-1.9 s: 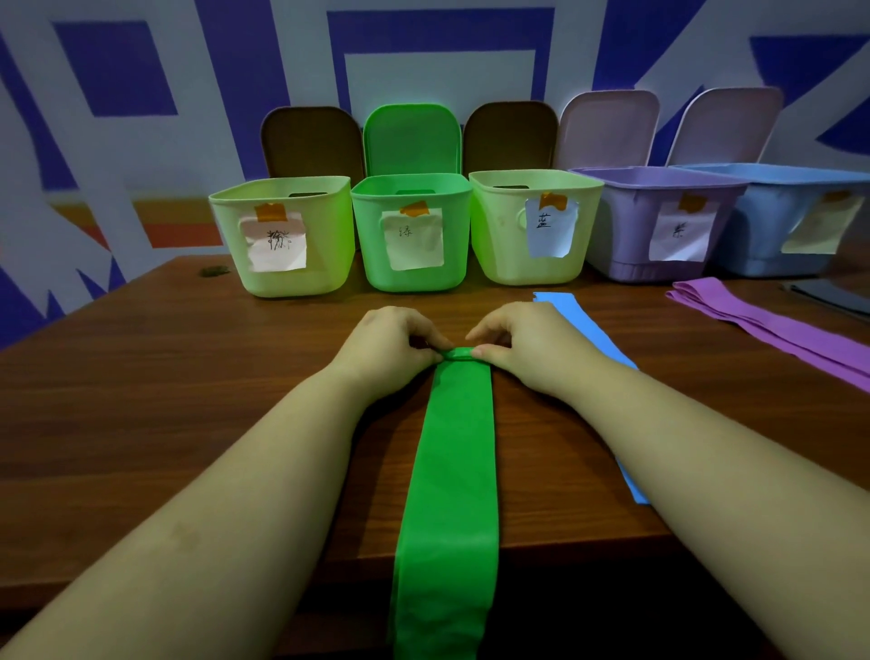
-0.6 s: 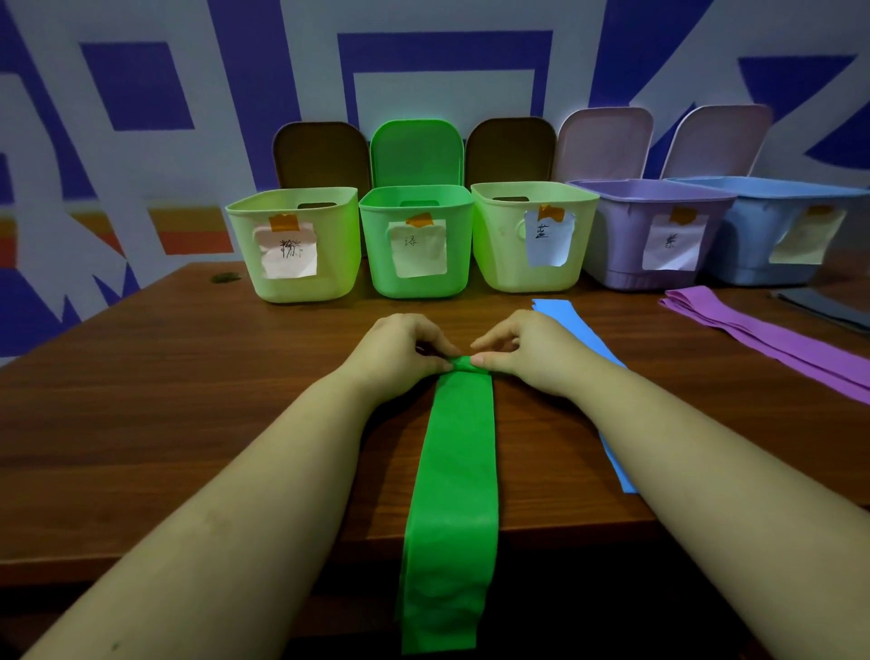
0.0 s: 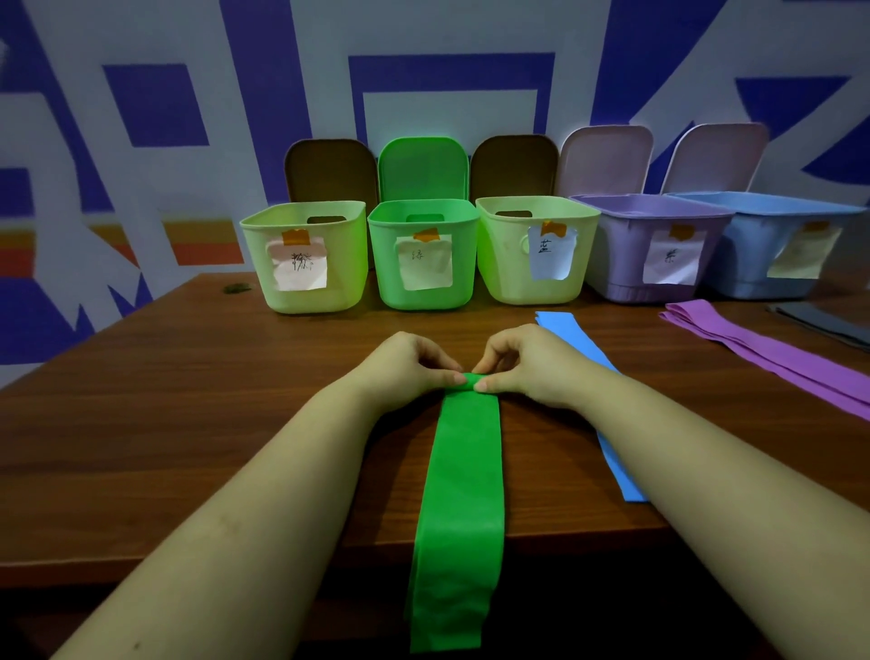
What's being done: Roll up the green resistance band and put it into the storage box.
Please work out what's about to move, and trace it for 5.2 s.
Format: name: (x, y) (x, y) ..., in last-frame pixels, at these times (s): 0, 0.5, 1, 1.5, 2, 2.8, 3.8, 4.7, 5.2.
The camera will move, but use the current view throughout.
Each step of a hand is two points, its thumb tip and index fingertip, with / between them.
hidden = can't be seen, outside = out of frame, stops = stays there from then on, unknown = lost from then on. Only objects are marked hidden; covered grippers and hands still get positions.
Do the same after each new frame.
green resistance band: (464, 493) (459, 487) (461, 495) (464, 502) (467, 508) outside hidden hidden hidden
left hand: (468, 378)/(467, 374) (470, 381)/(465, 375) (464, 397)/(465, 383) (467, 402)/(469, 387) (461, 408)/(462, 391) unknown

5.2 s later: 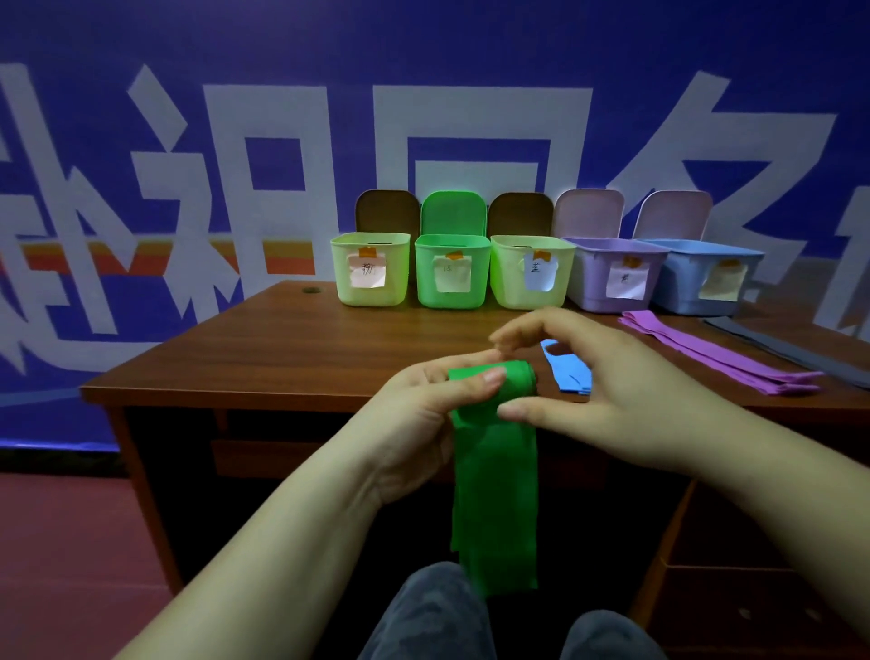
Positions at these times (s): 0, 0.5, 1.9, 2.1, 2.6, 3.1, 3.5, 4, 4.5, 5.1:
green resistance band: (493, 456) (498, 457) (502, 446) (494, 434) (483, 440) (478, 418) (491, 395) (496, 385) (500, 380) (504, 363)
left hand: (504, 385)/(533, 367) (541, 418)/(554, 408) (516, 430)/(538, 412) (520, 378)/(542, 407) (499, 408)/(526, 395) (498, 383)/(519, 397) (522, 424)/(534, 396) (512, 404)/(536, 392) (526, 409)/(542, 386) (510, 378)/(543, 378)
right hand: (494, 409)/(484, 348) (515, 376)/(499, 349) (501, 386)/(498, 347) (499, 404)/(491, 359) (483, 401)/(465, 354) (474, 414)/(471, 340) (506, 387)/(491, 347) (507, 387)/(494, 335) (498, 380)/(493, 338) (510, 383)/(498, 330)

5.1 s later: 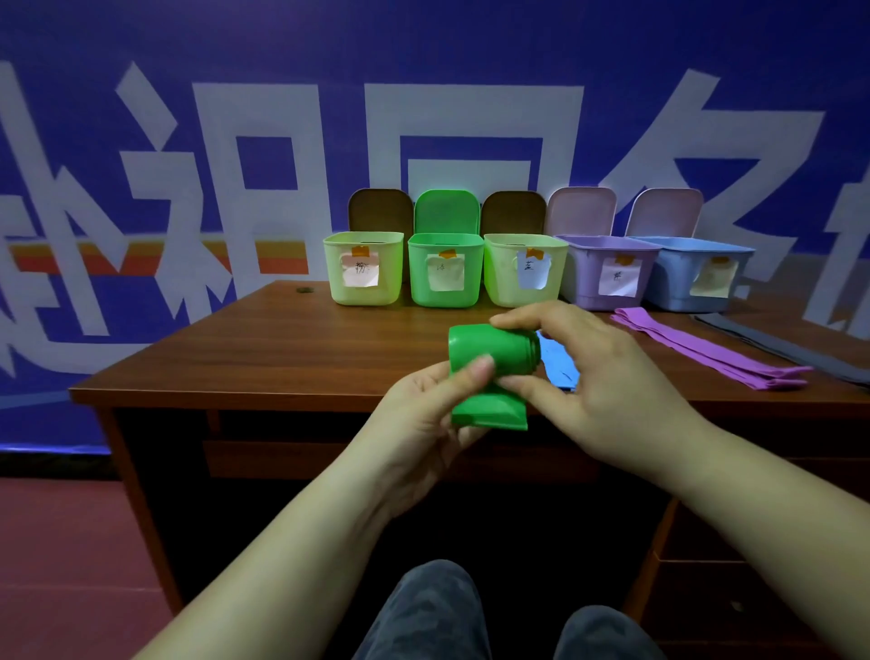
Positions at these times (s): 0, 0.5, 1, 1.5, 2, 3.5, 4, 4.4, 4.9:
green resistance band: (493, 359) (492, 361) (496, 364) (495, 370) (507, 377) (501, 360) (507, 317) (508, 284) (507, 231)
left hand: (498, 374)/(531, 373) (478, 334)/(515, 339) (497, 331)/(507, 325) (482, 314)/(515, 329) (506, 343)/(515, 365) (498, 351)/(506, 344) (497, 343)/(503, 318) (501, 306)/(504, 285) (504, 247)/(501, 235)
right hand: (499, 379)/(487, 326) (501, 379)/(482, 322) (497, 385)/(490, 333) (500, 395)/(490, 333) (510, 361)/(512, 372) (495, 329)/(495, 352) (512, 332)/(504, 314) (509, 303)/(506, 285) (512, 248)/(509, 234)

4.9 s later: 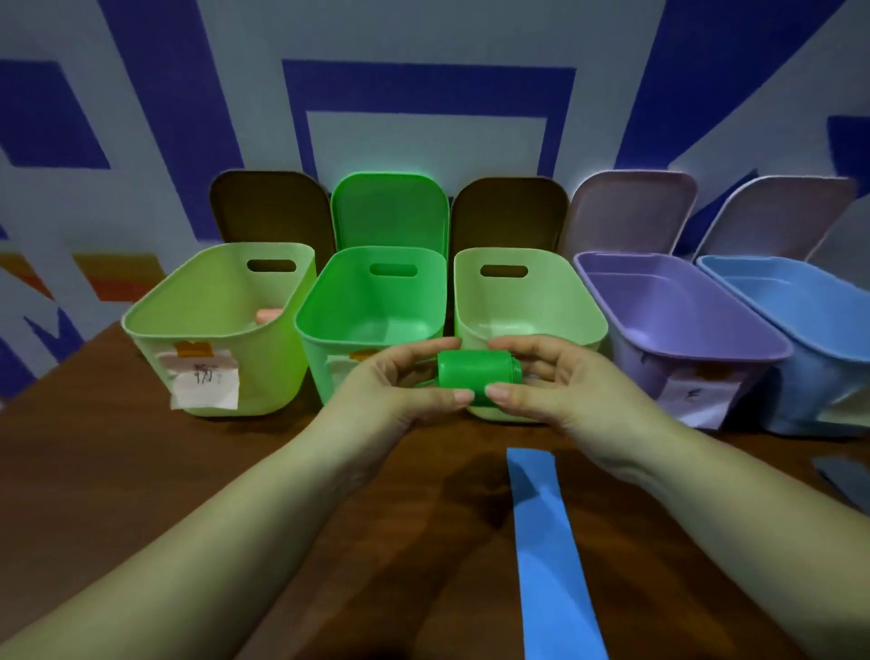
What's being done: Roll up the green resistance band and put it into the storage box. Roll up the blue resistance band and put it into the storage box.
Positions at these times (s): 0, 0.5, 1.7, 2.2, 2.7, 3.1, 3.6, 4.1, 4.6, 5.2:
green resistance band: (477, 372) (414, 135) (382, 292) (392, 309) (390, 306) (392, 306) (386, 304) (386, 304) (386, 304) hidden
left hand: (468, 411)/(468, 347) (416, 188)/(400, 166) (369, 294)/(370, 297) (382, 307)/(381, 314) (379, 305)/(379, 312) unknown
right hand: (488, 398)/(484, 347) (427, 186)/(438, 155) (383, 295)/(403, 296) (391, 311)/(407, 317) (396, 307)/(411, 315) (392, 296)/(417, 302) (373, 186)/(398, 159) outside (549, 238)/(550, 158) (596, 579)/(599, 468)

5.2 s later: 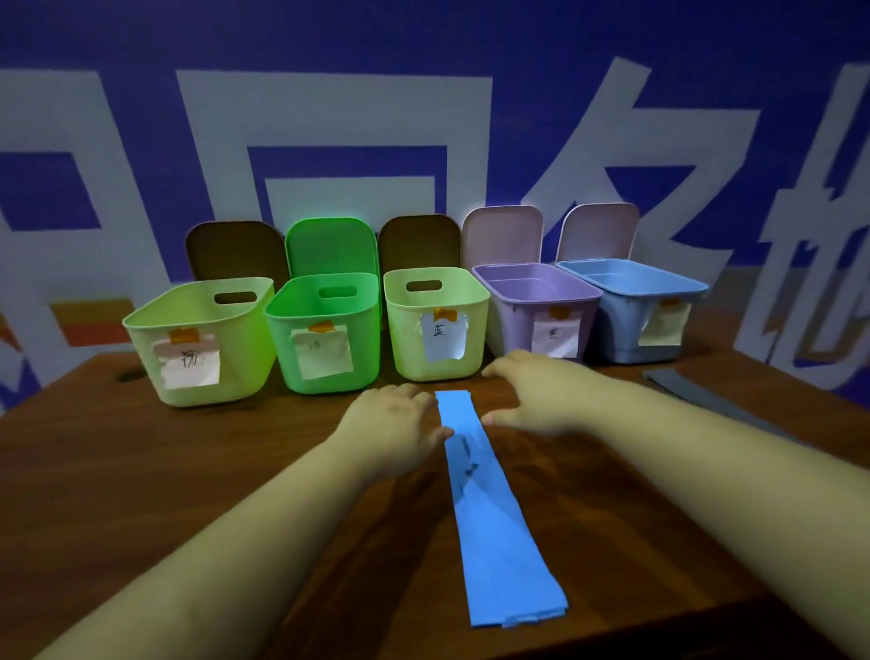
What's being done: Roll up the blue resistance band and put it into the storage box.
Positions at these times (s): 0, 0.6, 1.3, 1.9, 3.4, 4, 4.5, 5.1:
blue resistance band: (485, 497) (485, 497) (484, 474) (480, 425) outside outside outside outside
left hand: (452, 424)/(435, 395) (442, 391)/(430, 382) (458, 341)/(460, 339) (474, 81)/(500, 111) outside outside outside outside
right hand: (477, 415)/(478, 364) (457, 392)/(466, 377) (465, 341)/(471, 327) (499, 79)/outside outside outside outside outside

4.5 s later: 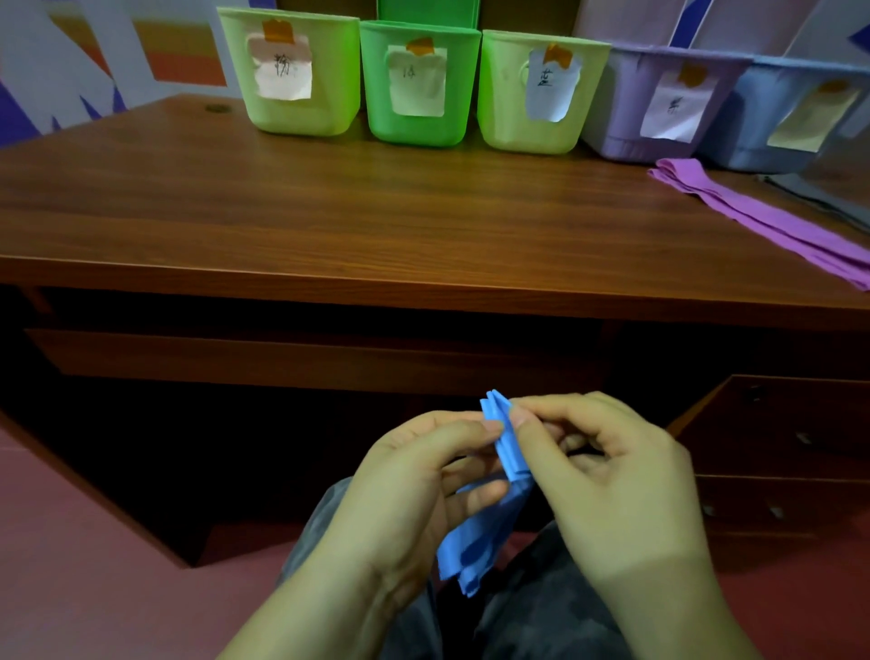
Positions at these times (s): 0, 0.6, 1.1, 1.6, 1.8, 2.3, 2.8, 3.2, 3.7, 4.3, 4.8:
blue resistance band: (498, 504) (489, 500) (487, 509) (490, 505) (485, 509) (468, 496) (487, 447) (540, 539) (508, 455) (497, 353) (504, 301)
left hand: (504, 437)/(523, 419) (499, 425)/(530, 413) (497, 435)/(519, 435) (502, 427)/(522, 429) (495, 415)/(513, 418) (492, 381)/(514, 375) (488, 323)/(497, 306) (661, 274)/(706, 254) (674, 201)/(706, 280) (572, 279)/(569, 365) (526, 361)/(540, 419)
right hand: (515, 418)/(493, 414) (520, 408)/(488, 409) (510, 425)/(492, 422) (512, 414)/(494, 408) (505, 415)/(489, 413) (471, 410)/(477, 395) (520, 298)/(513, 292) (535, 179)/(516, 165) (568, 47)/(560, 7) outside outside

